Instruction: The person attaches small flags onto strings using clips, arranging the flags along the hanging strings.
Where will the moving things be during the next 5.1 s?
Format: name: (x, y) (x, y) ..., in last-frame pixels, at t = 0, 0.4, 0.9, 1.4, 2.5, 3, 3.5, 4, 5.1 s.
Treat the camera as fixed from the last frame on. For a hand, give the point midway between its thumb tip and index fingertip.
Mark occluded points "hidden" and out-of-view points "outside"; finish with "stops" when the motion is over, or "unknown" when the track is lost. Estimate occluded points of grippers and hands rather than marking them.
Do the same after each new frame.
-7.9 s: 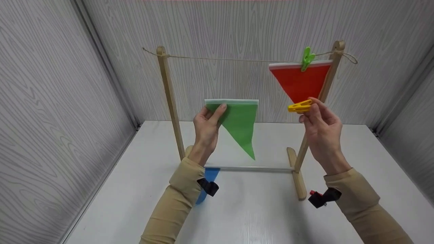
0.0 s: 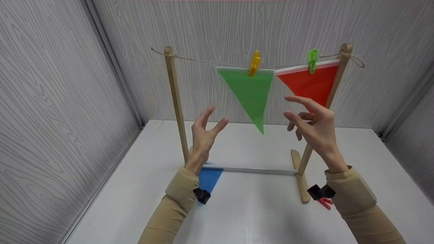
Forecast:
left hand: (217, 111) (217, 125) unknown
right hand: (284, 104) (294, 126) (296, 146) (298, 158) (319, 181) (321, 188) (322, 194) (323, 199) (324, 199)

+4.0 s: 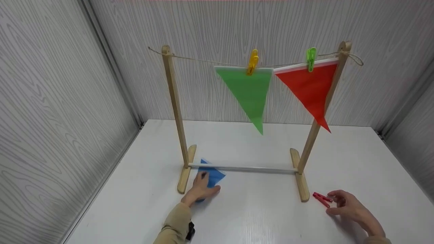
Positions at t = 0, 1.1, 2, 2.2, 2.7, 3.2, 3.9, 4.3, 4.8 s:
blue triangular flag: (212, 176) (216, 180) (217, 187) (218, 187) (218, 188) (217, 188) (214, 189) (213, 189) (212, 187)
left hand: (210, 176) (214, 173) (213, 172) (212, 172) (213, 171) (212, 172) (210, 171) (210, 170) (209, 167)

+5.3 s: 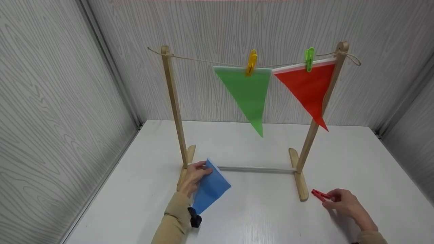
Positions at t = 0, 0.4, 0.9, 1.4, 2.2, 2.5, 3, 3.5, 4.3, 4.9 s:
blue triangular flag: (212, 184) (214, 181) (213, 178) (214, 175) (213, 170) (213, 168) (211, 163) (209, 156) (205, 147) (205, 139)
red clothespin: (321, 195) (321, 195) (321, 195) (321, 193) (318, 183) (315, 178) (308, 169) (300, 158) (290, 138) (280, 123)
left hand: (207, 163) (208, 161) (204, 160) (204, 155) (201, 151) (199, 149) (197, 145) (192, 138) (186, 129) (184, 122)
right hand: (321, 196) (322, 196) (322, 196) (322, 193) (319, 180) (315, 175) (309, 167) (303, 157) (294, 136) (287, 121)

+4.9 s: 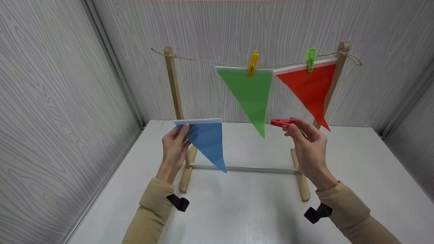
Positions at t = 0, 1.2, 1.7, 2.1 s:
blue triangular flag: (207, 138) (202, 120) (201, 114) (199, 110)
red clothespin: (282, 123) (254, 95) (240, 84) (231, 77)
left hand: (187, 122) (180, 103) (178, 97) (176, 92)
right hand: (289, 121) (259, 89) (246, 78) (235, 71)

